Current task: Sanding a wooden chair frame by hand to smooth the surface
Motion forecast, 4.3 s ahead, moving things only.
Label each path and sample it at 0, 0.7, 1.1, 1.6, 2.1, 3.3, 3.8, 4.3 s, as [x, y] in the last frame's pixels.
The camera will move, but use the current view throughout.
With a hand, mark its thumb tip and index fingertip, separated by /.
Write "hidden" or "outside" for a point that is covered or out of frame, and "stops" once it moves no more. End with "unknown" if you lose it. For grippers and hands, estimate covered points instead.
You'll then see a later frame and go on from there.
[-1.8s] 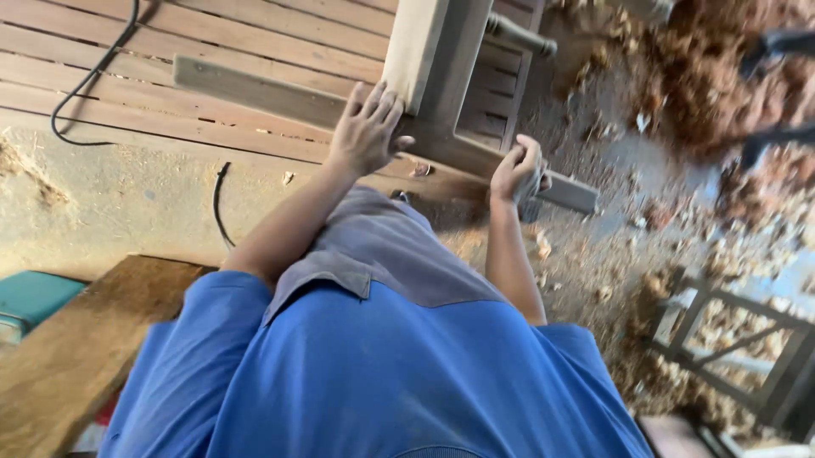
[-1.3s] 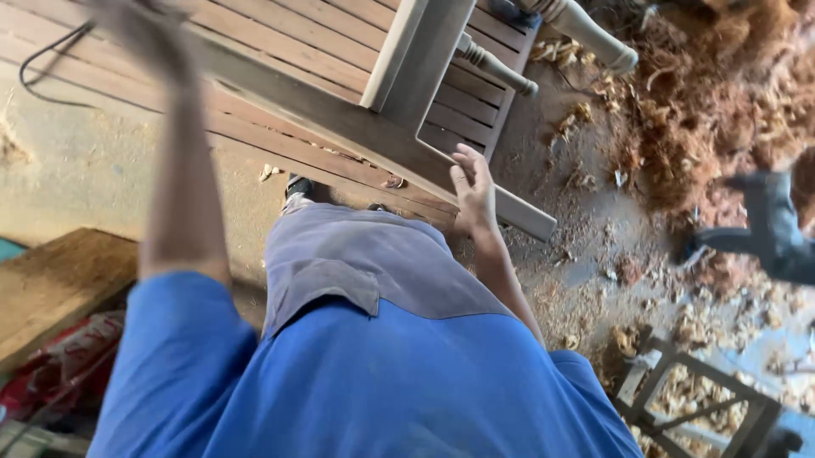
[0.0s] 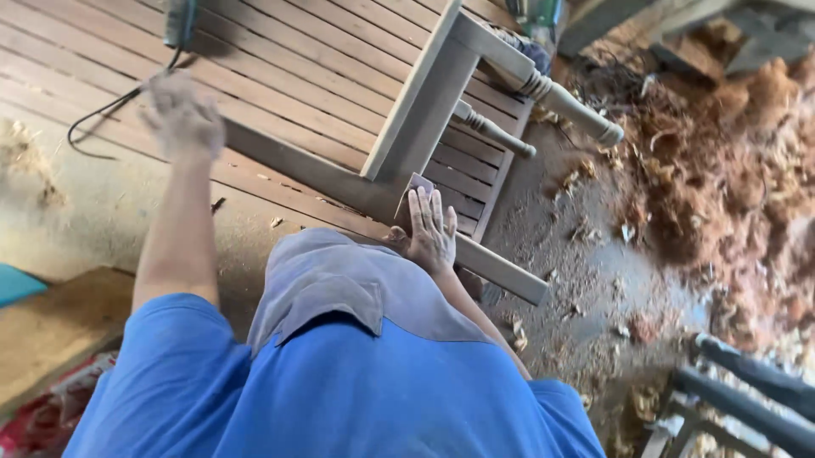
wooden chair frame: [418, 127] [459, 191] [460, 205] [489, 195] [485, 186] [486, 171] [534, 180] [534, 180]
small piece of brown sandpaper: [415, 201] [462, 180] [476, 134] [541, 144] [545, 151] [536, 147] [543, 192] [550, 212]
left hand: [210, 96]/[188, 98] [393, 242]/[383, 219] [400, 242]/[383, 201] [407, 233]/[388, 195] [404, 231]/[381, 195] [405, 233]/[382, 199] [430, 235]/[414, 199] [557, 210]/[556, 190]
right hand: [387, 229]/[410, 192] [447, 188]/[467, 164] [457, 136]/[478, 112] [534, 160]/[542, 129] [537, 156]/[550, 130] [532, 147]/[545, 130] [550, 189]/[549, 186] [533, 210]/[543, 203]

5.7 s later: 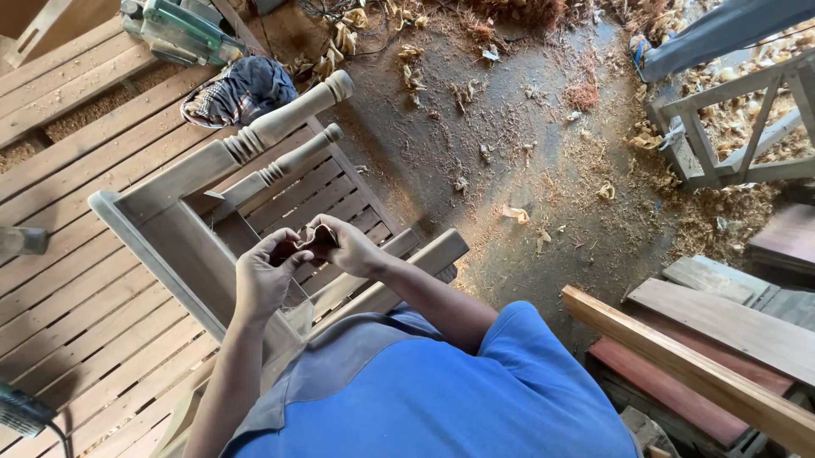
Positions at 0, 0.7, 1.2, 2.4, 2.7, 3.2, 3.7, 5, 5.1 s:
wooden chair frame: [210, 274] [210, 274] [204, 305] [189, 309] [191, 304] [191, 308] [193, 305] stops
small piece of brown sandpaper: [306, 243] [306, 226] [230, 149] [220, 144] [211, 141] [198, 139] [219, 160] [245, 174] [280, 197]
left hand: [318, 255]/[303, 243] [288, 234]/[271, 219] [212, 222]/[160, 190] [201, 217]/[161, 188] [202, 215]/[162, 185] [193, 217]/[151, 184] [194, 212]/[161, 179] [194, 222]/[164, 185] [196, 224]/[163, 189]
right hand: [306, 250]/[303, 237] [296, 238]/[297, 228] [220, 152]/[231, 151] [217, 151]/[222, 148] [212, 148]/[215, 143] [203, 146]/[201, 145] [216, 157]/[218, 147] [247, 181]/[232, 169] [276, 199]/[269, 189]

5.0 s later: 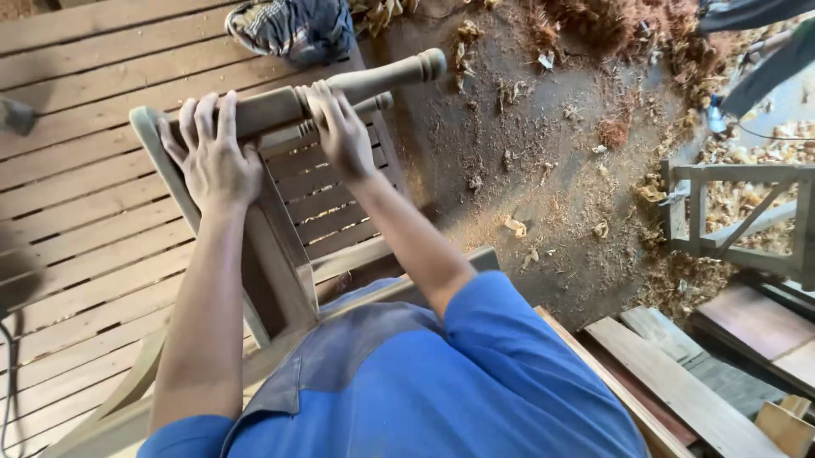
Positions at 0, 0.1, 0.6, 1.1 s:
small piece of brown sandpaper: [318, 107] [340, 141] [303, 80] [324, 92]
right hand: [316, 114]/[309, 97] [334, 143]/[333, 130] [302, 90]/[303, 73] [319, 92]/[321, 78]

